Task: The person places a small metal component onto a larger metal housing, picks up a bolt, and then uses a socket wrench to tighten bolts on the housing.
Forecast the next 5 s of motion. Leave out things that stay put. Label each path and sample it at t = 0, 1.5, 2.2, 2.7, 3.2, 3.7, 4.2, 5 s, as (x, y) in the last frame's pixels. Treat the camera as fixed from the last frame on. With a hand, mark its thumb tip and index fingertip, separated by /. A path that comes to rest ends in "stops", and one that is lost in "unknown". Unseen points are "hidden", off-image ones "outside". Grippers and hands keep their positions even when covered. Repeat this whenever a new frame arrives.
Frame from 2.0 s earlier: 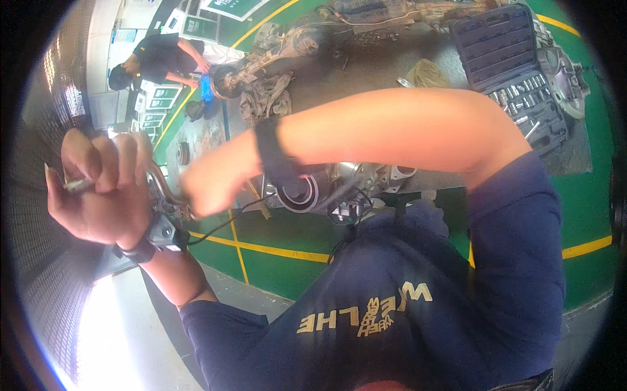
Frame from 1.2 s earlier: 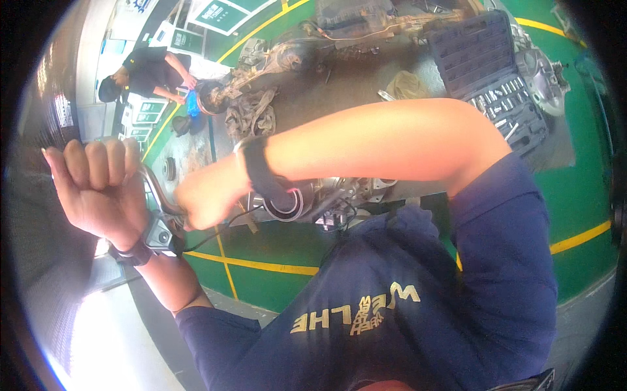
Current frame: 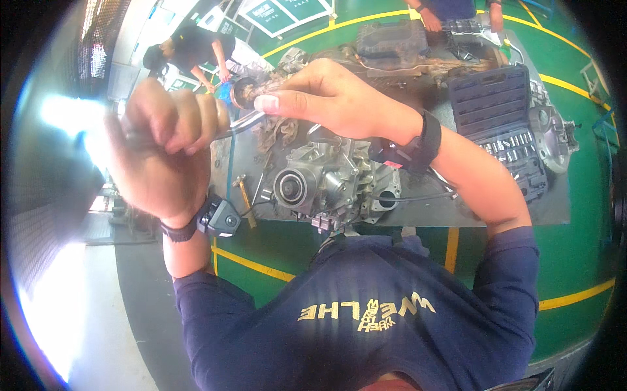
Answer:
chrome crank-shaped speed socket wrench: (263, 109) (229, 161) (227, 168) (190, 130) (221, 207) (217, 174) (224, 162) (235, 176)
left hand: (90, 114)/(154, 144) (126, 18)/(195, 44) (126, 180)/(142, 139) (215, 184)/(242, 177) (181, 204)/(187, 191) (268, 203)/(269, 202) (245, 175)/(245, 177) (259, 221)/(257, 211)
right hand: (265, 107)/(273, 119) (236, 161)/(242, 163) (144, 97)/(176, 99) (138, 101)/(161, 123) (146, 144)/(182, 158) (165, 129)/(198, 135) (174, 114)/(207, 119) (163, 122)/(201, 120)

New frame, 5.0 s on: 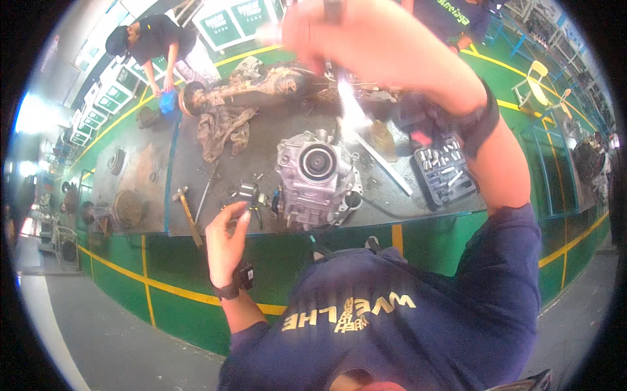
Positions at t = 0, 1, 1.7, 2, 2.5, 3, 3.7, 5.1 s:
chrome crank-shaped speed socket wrench: (349, 103) (401, 101) (405, 118) (361, 88) (368, 100) (378, 97) (379, 107) (330, 133)
left hand: (247, 216)/(242, 205) (263, 220)/(259, 206) (302, 226)/(301, 202) (353, 183)/(338, 113) (404, 149)/(404, 124) (392, 130)/(368, 148) (392, 141)/(374, 174) (199, 173)/(203, 167)
right hand: (290, 12)/(317, 38) (314, 13)/(330, 41) (328, 79)/(290, 1) (318, 95)/(282, 24) (294, 67)/(280, 79) (334, 8)/(324, 39) outside/(307, 37) (345, 30)/(389, 72)

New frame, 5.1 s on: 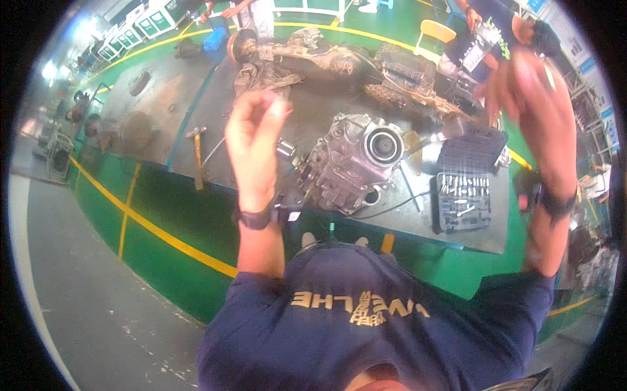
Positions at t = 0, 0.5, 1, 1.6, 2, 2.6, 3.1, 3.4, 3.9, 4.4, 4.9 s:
chrome crank-shaped speed socket wrench: (460, 122) (445, 130) (462, 152) (486, 182) (474, 212) (457, 95) (504, 129) (486, 135) (474, 144) (495, 158) (498, 182)
left hand: (279, 99)/(283, 96) (282, 113)/(290, 115) (282, 128)/(289, 132) (133, 192)/(140, 193) (300, 180)/(297, 157) (462, 140)/(481, 122) (501, 141)/(503, 127) (481, 126)/(480, 114) (508, 134)/(500, 115) (497, 159)/(502, 144) (476, 204)/(477, 198)
right hand: (522, 66)/(519, 105) (516, 57)/(508, 98) (509, 79)/(493, 99) (552, 98)/(542, 134) (532, 161)/(509, 169) (496, 70)/(470, 89) (511, 98)/(495, 94) (525, 142)/(519, 146) (539, 103)/(533, 129) (502, 92)/(492, 115) (528, 109)/(511, 146)

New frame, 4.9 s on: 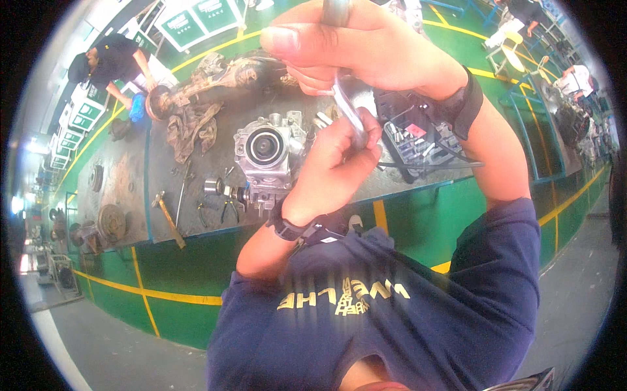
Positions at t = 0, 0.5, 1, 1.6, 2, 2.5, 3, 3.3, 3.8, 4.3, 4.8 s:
chrome crank-shaped speed socket wrench: (358, 127) (316, 153) (272, 200) (273, 229) (268, 221) (211, 293) (250, 234) (272, 163) (291, 168) (283, 163) (289, 154)
left hand: (377, 156)/(369, 151) (344, 183)/(335, 172) (308, 228)/(295, 216) (305, 239)/(293, 232) (301, 236)/(293, 229) (282, 159)/(272, 132) (205, 156)/(188, 134) (194, 182)/(178, 165) (200, 187)/(186, 173) (203, 182)/(190, 168) (198, 187)/(188, 175)
right hand: (252, 43)/(314, 85) (149, 100)/(209, 112) (115, 157)/(204, 158) (92, 228)/(187, 204) (95, 210)/(192, 195) (206, 331)/(231, 277) (224, 301)/(252, 237) (357, 81)/(338, 170) (469, 43)/(315, 110) (344, 197)/(371, 184) (353, 169)/(351, 141)

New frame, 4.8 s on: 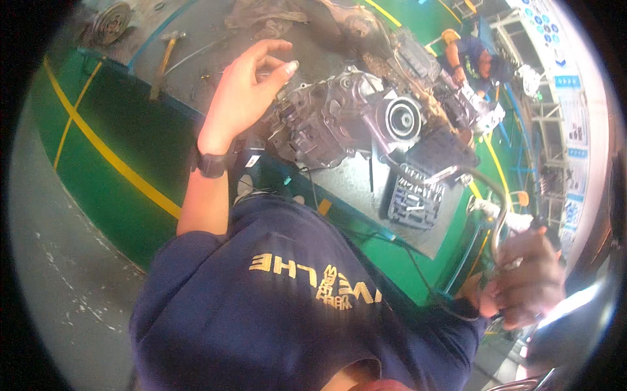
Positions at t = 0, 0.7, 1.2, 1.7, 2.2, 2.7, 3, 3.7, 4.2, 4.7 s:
chrome crank-shaped speed socket wrench: (475, 176) (451, 253) (476, 184) (504, 202) (496, 199) (448, 249) (476, 186) (462, 225) (487, 200) (482, 183)
left hand: (298, 69)/(294, 47) (312, 77)/(312, 55) (310, 83)/(312, 62) (311, 84)/(313, 63) (310, 81)/(312, 62) (305, 80)/(310, 65) (303, 77)/(307, 64) (316, 73)/(320, 63) (363, 96)/(366, 80) (447, 187)/(456, 165)
right hand: (541, 250)/(529, 227) (535, 276)/(508, 232) (565, 271)/(552, 253) (560, 244)/(551, 236) (546, 215)/(551, 213) (544, 231)/(548, 229) (556, 202)/(552, 212) (563, 186)/(563, 188) (526, 258)/(542, 251) (538, 214)/(532, 204)

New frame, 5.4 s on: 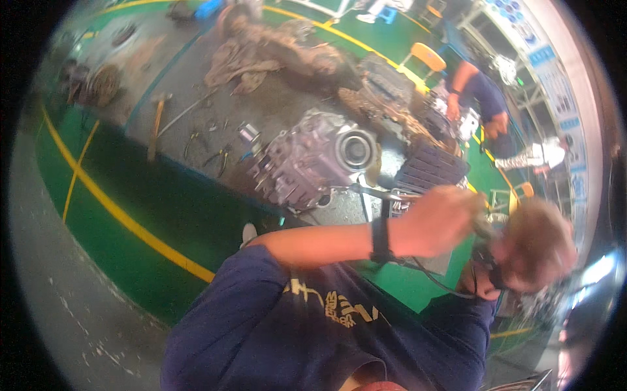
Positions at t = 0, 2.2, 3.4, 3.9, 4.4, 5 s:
chrome crank-shaped speed socket wrench: (451, 210) (388, 233) (394, 199) hidden hidden (332, 191)
left hand: (470, 225)/(476, 205) (438, 260)/(435, 243) (160, 152)/(167, 162) (171, 151)/(178, 158) (169, 148)/(175, 155) (166, 161)/(170, 170)
right hand: (520, 256)/(521, 249) (502, 282)/(475, 220) (477, 136)/(475, 160) unknown

